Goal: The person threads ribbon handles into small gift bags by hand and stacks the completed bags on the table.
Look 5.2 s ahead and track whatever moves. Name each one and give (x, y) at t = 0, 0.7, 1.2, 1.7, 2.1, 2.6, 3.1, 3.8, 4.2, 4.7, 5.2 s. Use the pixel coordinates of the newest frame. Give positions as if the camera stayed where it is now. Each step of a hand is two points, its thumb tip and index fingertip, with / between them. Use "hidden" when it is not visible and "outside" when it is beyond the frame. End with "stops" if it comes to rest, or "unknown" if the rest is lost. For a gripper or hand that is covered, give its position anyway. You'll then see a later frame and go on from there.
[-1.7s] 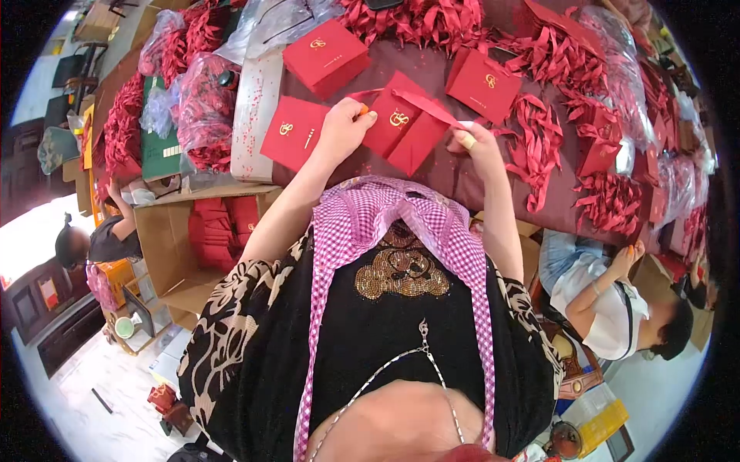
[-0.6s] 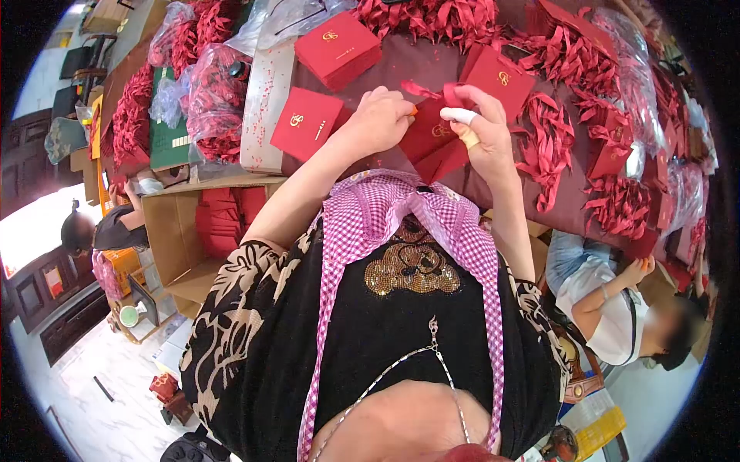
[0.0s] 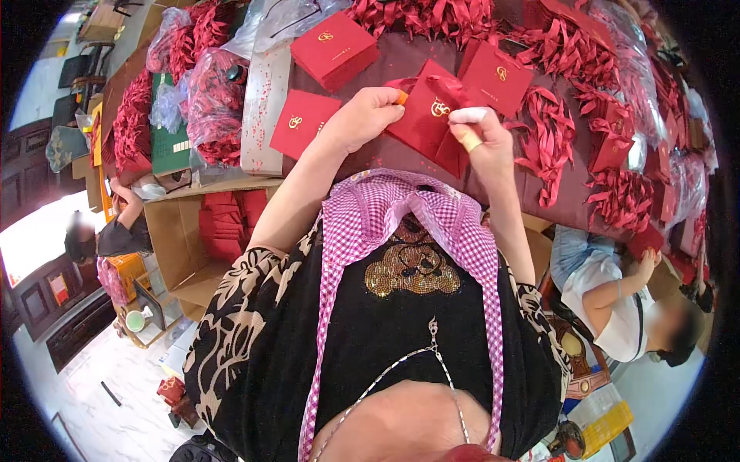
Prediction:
red gift bag with gold logo: (432, 118) (428, 117) (428, 116) (430, 112) (429, 103) (428, 104) (431, 98) (430, 102) (432, 102) (434, 107) (428, 151)
red satin ribbon handle: (439, 88) (438, 94) (433, 96) (418, 95) (413, 91) (428, 85) (420, 82) (417, 92) (419, 87) (419, 93) (418, 111)
left hand: (403, 111)/(418, 109) (406, 119)/(416, 116) (409, 122)/(409, 119) (414, 121)/(412, 115) (409, 119)/(412, 113) (407, 118)/(411, 111) (410, 119)/(411, 108) (413, 122)/(416, 116) (413, 122)/(417, 111) (416, 127)/(421, 117) (415, 141)/(416, 138)
right hand: (453, 128)/(455, 119) (427, 133)/(431, 126) (427, 135)/(431, 131) (428, 134)/(433, 131) (426, 127)/(429, 124) (433, 125)/(436, 119) (426, 123)/(431, 121) (426, 124)/(430, 127) (433, 126)/(438, 122) (430, 131)/(435, 129) (435, 144)/(433, 126)

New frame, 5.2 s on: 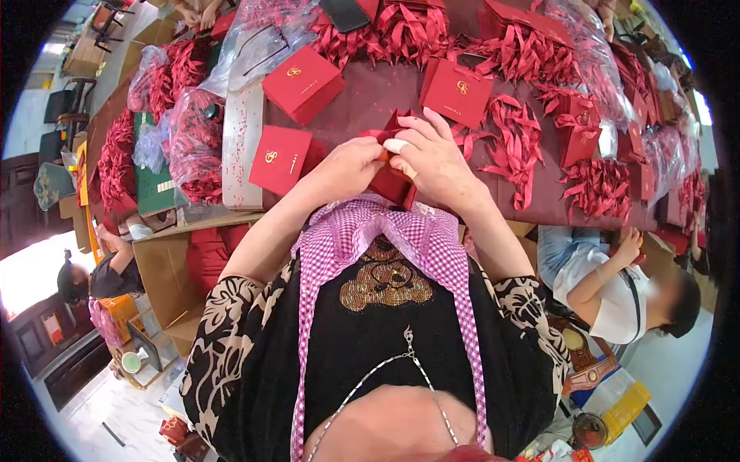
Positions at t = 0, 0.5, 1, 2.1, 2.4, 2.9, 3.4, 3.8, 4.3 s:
red gift bag with gold logo: (393, 171) (410, 171) (399, 166) (385, 149) stops
red satin ribbon handle: (379, 135) (376, 129) (383, 105) (360, 109) (357, 109) (363, 104) stops
red satin ribbon handle: (467, 139) hidden hidden (453, 144) (454, 146) (435, 138) (422, 136) (403, 159) (403, 156)
left hand: (380, 164)/(380, 160) (349, 116)/(356, 112) (377, 139)/(390, 129) (361, 122)/(364, 119) (361, 132)/(366, 122) (362, 132)/(369, 124) (364, 129)/(368, 122) (370, 133)/(372, 124) (370, 132)/(377, 123)
right hand: (398, 164)/(394, 147) (413, 141)/(416, 144) (408, 132)/(407, 134) (467, 139)/(479, 140) (472, 144)/(476, 143) (438, 141)/(437, 131) (403, 138)/(406, 131) (393, 129)/(399, 127) (393, 128)/(396, 127)

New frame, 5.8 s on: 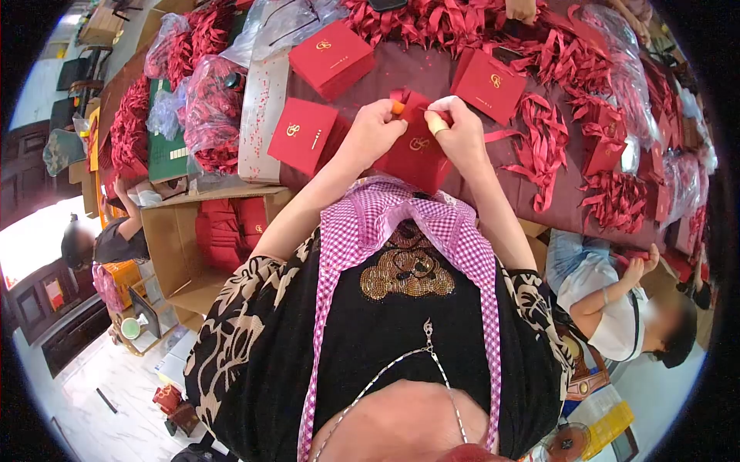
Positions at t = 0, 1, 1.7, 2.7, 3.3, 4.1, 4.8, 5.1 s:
red gift bag with gold logo: (416, 144) (422, 147) (420, 149) (422, 146) (421, 149) (431, 141) (431, 152) (424, 154)
red satin ribbon handle: (399, 95) (403, 96) (407, 95) (408, 98) (409, 98) (419, 99) (419, 104) (414, 105)
red satin ribbon handle: (437, 152) (444, 159) hidden (429, 120) (426, 124) (443, 148) (435, 130) (427, 114)
left hand: (403, 123)/(407, 116) (411, 126)/(420, 114) (412, 126)/(413, 116) (410, 125)/(418, 112) (415, 125)/(416, 115) (422, 128)/(426, 117) (420, 134)/(421, 131) (409, 130)/(414, 131)
right hand: (430, 114)/(436, 110) (433, 123)/(435, 120) (431, 122)/(438, 121) (434, 125)/(441, 121) (431, 126)/(439, 124) (440, 126)/(442, 125) (443, 128)/(437, 117) (441, 138)/(434, 130)

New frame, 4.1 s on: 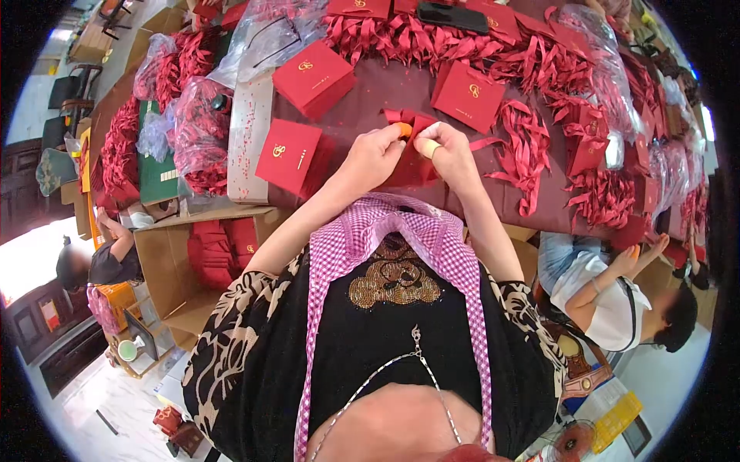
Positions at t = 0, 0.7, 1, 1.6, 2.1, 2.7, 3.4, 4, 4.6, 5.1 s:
red gift bag with gold logo: (410, 156) (411, 166) (404, 169) (420, 160) (409, 152) (394, 134) (396, 145) stops
red satin ribbon handle: (397, 115) (397, 120) (392, 121) (401, 125) (387, 116) (361, 110) (366, 113) (369, 115) (376, 121) (379, 120)
red satin ribbon handle: (423, 162) (413, 145) (405, 129) (425, 135) (418, 131) (419, 124) (427, 127) (397, 131) (399, 140) (400, 138)
left hand: (401, 144)/(404, 133) (400, 149)/(400, 146) (389, 146)/(394, 147) (393, 154)/(389, 144) (385, 145)/(379, 142) (366, 138)/(373, 131) (364, 144)/(374, 132) (368, 153)/(379, 139) (379, 160)/(389, 146) (380, 158)/(392, 148)
right hand: (419, 140)/(421, 139) (421, 142)/(415, 132) (419, 152)/(412, 145) (434, 124)/(429, 119) (442, 117)/(443, 99) (455, 146)/(455, 135) (470, 146)/(468, 135) (397, 168)/(398, 159) (396, 162)/(397, 158) (399, 162)/(401, 161)

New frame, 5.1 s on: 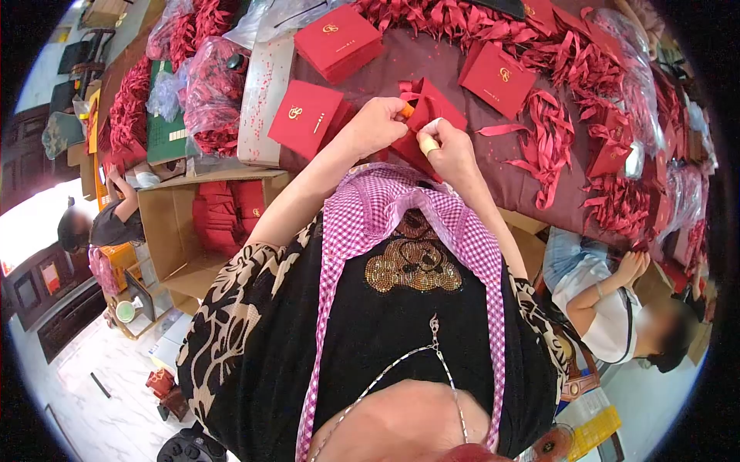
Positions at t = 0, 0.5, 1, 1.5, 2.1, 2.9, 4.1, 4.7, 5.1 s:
red gift bag with gold logo: (425, 122) (424, 117) (426, 124) (424, 131) (425, 141) (433, 134) (434, 126) (443, 162) (450, 149)
red satin ribbon handle: (407, 89) (408, 87) (403, 89) (400, 99) (402, 106) (410, 100) (419, 90) (435, 103) (410, 107)
red satin ribbon handle: (427, 111) (420, 104) (424, 111) (422, 117) (428, 125) (429, 121) (423, 105) (437, 117) (435, 125)
left hand: (404, 129)/(418, 120) (410, 131)/(414, 121) (402, 128)/(410, 121) (405, 137)/(415, 127) (411, 146)/(418, 126) (415, 144)/(425, 124) (417, 133)/(422, 127) (427, 149)/(428, 144) (385, 91)/(390, 91)
right hand: (424, 135)/(426, 134) (419, 137)/(428, 138) (425, 138)/(428, 139) (420, 142)/(424, 143) (438, 140)/(438, 144) (428, 144)/(430, 148) (433, 144)/(435, 145) (453, 147)/(448, 134) (469, 148)/(473, 144)

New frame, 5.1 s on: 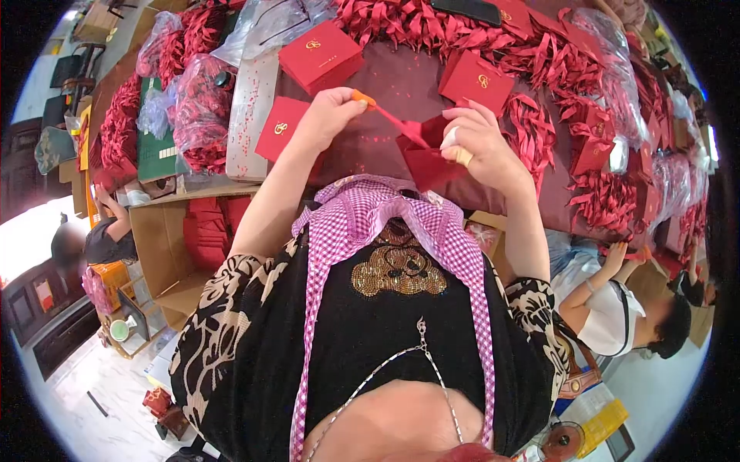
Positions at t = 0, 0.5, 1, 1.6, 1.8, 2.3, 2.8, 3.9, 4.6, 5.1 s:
red gift bag with gold logo: (430, 156) (408, 160) (403, 154) (439, 120) (504, 76) (477, 84) stops
red satin ribbon handle: (390, 118) (382, 91) (368, 95) (389, 81) hidden hidden hidden hidden hidden hidden
red satin ribbon handle: (414, 134) (404, 117) (408, 118) (435, 101) hidden hidden hidden hidden hidden hidden
red plastic stool: hidden hidden hidden hidden hidden hidden hidden hidden (449, 291) (398, 313)
left hand: (365, 104)/(371, 104) (398, 121)/(409, 122) (386, 117)/(396, 119) (413, 92)/(423, 97) (414, 87)/(432, 98) (330, 120)/(339, 118) (357, 157)/(359, 158) (358, 229)/(353, 226) (344, 225)/(343, 219) (359, 196)/(358, 190)
right hand: (447, 154)/(451, 150) (420, 121)/(428, 105) (467, 120)/(474, 110) (474, 155)/(466, 133) (541, 113)/(539, 100) (472, 111)/(472, 94) (504, 133)/(508, 122) (456, 238)/(454, 240) (452, 273)/(448, 269) (385, 321)/(386, 321)

